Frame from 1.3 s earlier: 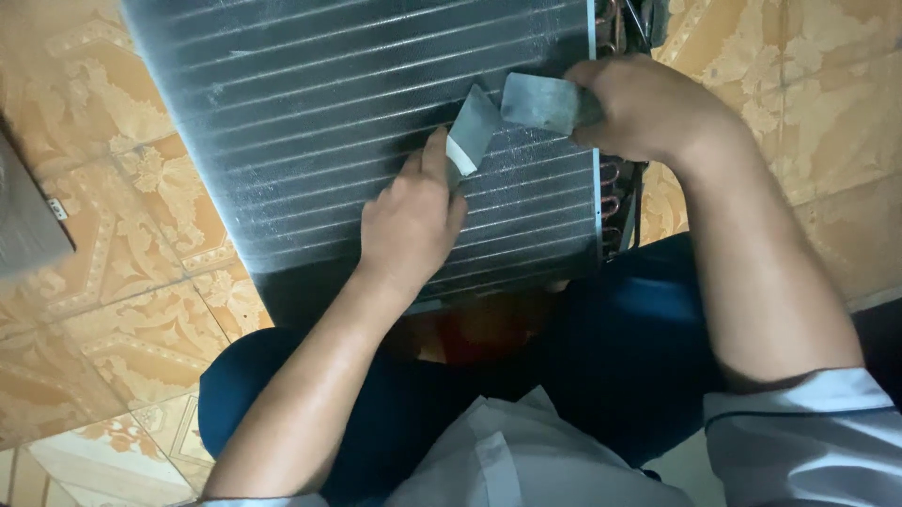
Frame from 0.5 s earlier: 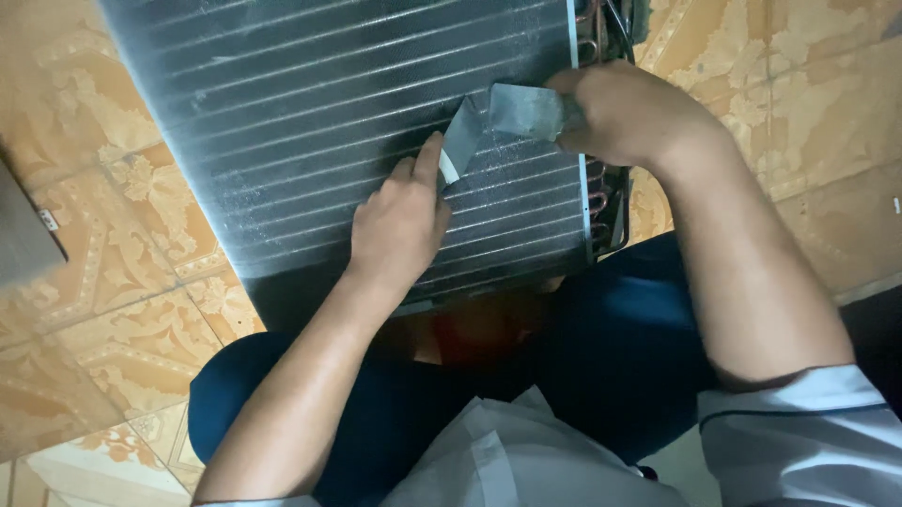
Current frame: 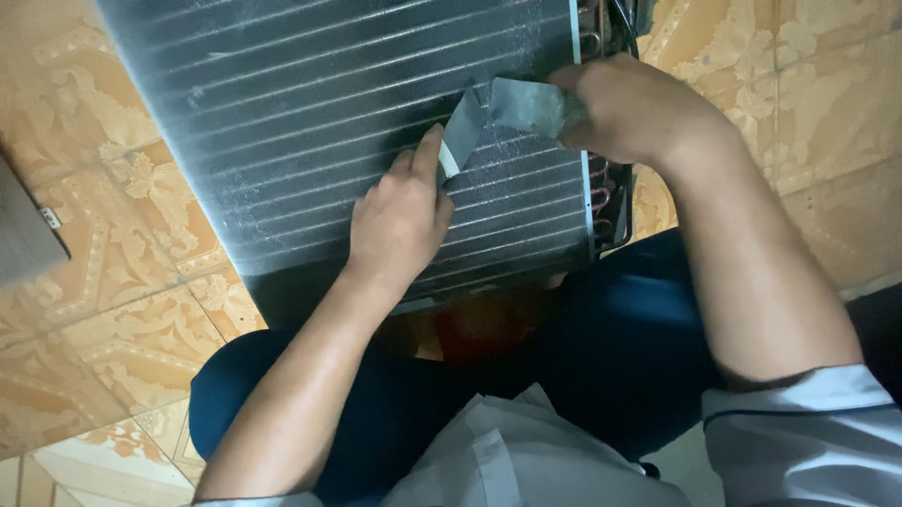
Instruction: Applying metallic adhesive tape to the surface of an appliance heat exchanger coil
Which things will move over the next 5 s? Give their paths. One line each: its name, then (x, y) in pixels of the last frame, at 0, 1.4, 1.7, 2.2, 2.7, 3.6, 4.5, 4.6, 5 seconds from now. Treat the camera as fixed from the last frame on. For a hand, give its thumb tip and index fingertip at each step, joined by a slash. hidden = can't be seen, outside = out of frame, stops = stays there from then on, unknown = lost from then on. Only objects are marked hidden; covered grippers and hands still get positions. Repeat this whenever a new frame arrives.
metal scraper with white band: (455, 146) (459, 150) (460, 153) (464, 151) (465, 154) (447, 137) stops
plain metal scraper: (538, 108) (536, 111) (533, 107) (532, 111) (526, 109) (521, 97) stops
left hand: (433, 201)/(431, 126) (443, 204)/(441, 130) (448, 194)/(446, 132) (452, 186)/(456, 128) (454, 189)/(463, 130) (439, 165)/(438, 128) (431, 143)/(432, 115) (430, 146)/(433, 117) (430, 143)/(431, 109)
right hand: (580, 144)/(556, 85) (576, 141)/(555, 98) (576, 140)/(551, 89) (570, 139)/(550, 99) (570, 139)/(546, 91) (564, 123)/(536, 74) (557, 117)/(534, 72) (559, 118)/(532, 49) (560, 116)/(544, 68)

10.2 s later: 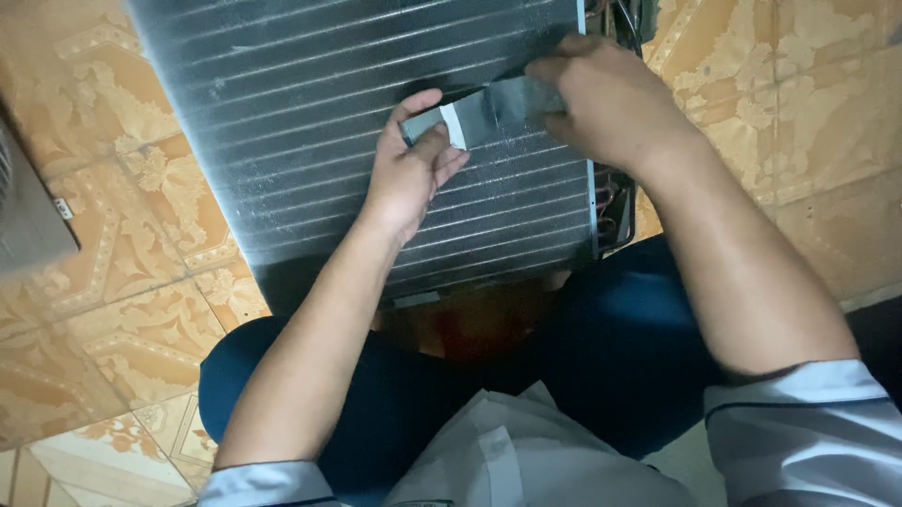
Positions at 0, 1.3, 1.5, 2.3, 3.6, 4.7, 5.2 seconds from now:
left hand: (439, 129)/(436, 95) (425, 129)/(418, 94) stops

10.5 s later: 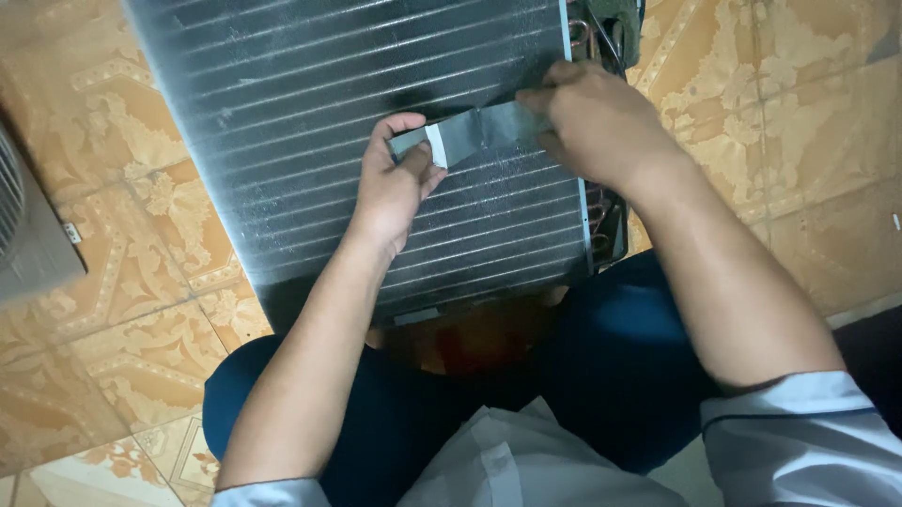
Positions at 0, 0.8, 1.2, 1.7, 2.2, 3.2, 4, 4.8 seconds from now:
metal scraper with white band: (438, 142) (440, 142) (435, 140) (436, 140) (429, 133) (435, 141) (444, 148) (447, 159)
plain metal scraper: (514, 123) (512, 121) (531, 111) (536, 117) (550, 105) (558, 117) (557, 125) (538, 142)
left hand: (423, 150)/(421, 120) (422, 146)/(423, 121) (418, 146)/(416, 115) (419, 144)/(417, 117) (410, 139)/(409, 111) (413, 152)/(409, 122) (430, 154)/(428, 126) (432, 163)/(436, 137)
right hand: (556, 133)/(526, 101) (549, 132)/(520, 99) (573, 129)/(544, 82) (585, 134)/(546, 90) (587, 130)/(570, 75) (593, 145)/(588, 105) (598, 150)/(569, 109) (578, 163)/(547, 123)

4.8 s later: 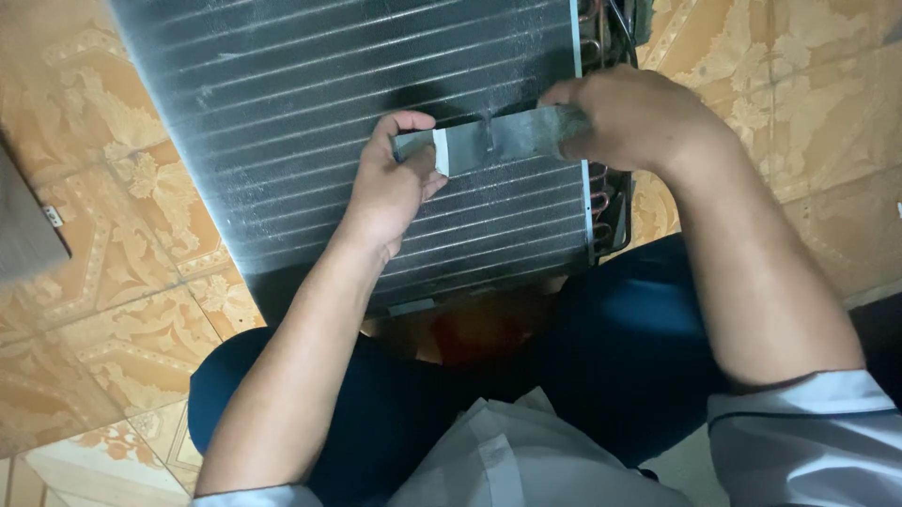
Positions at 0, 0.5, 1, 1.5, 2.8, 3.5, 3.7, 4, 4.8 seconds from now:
plain metal scraper: (541, 131) (539, 133) (534, 134) (531, 129) (529, 128) (525, 128) stops
right hand: (583, 154)/(551, 111) (582, 156)/(554, 110) (572, 155)/(553, 106) (572, 146)/(553, 100) (571, 144)/(551, 100) (572, 141)/(556, 112) (567, 147)/(555, 113) (562, 144)/(561, 119) (570, 143)/(565, 117)

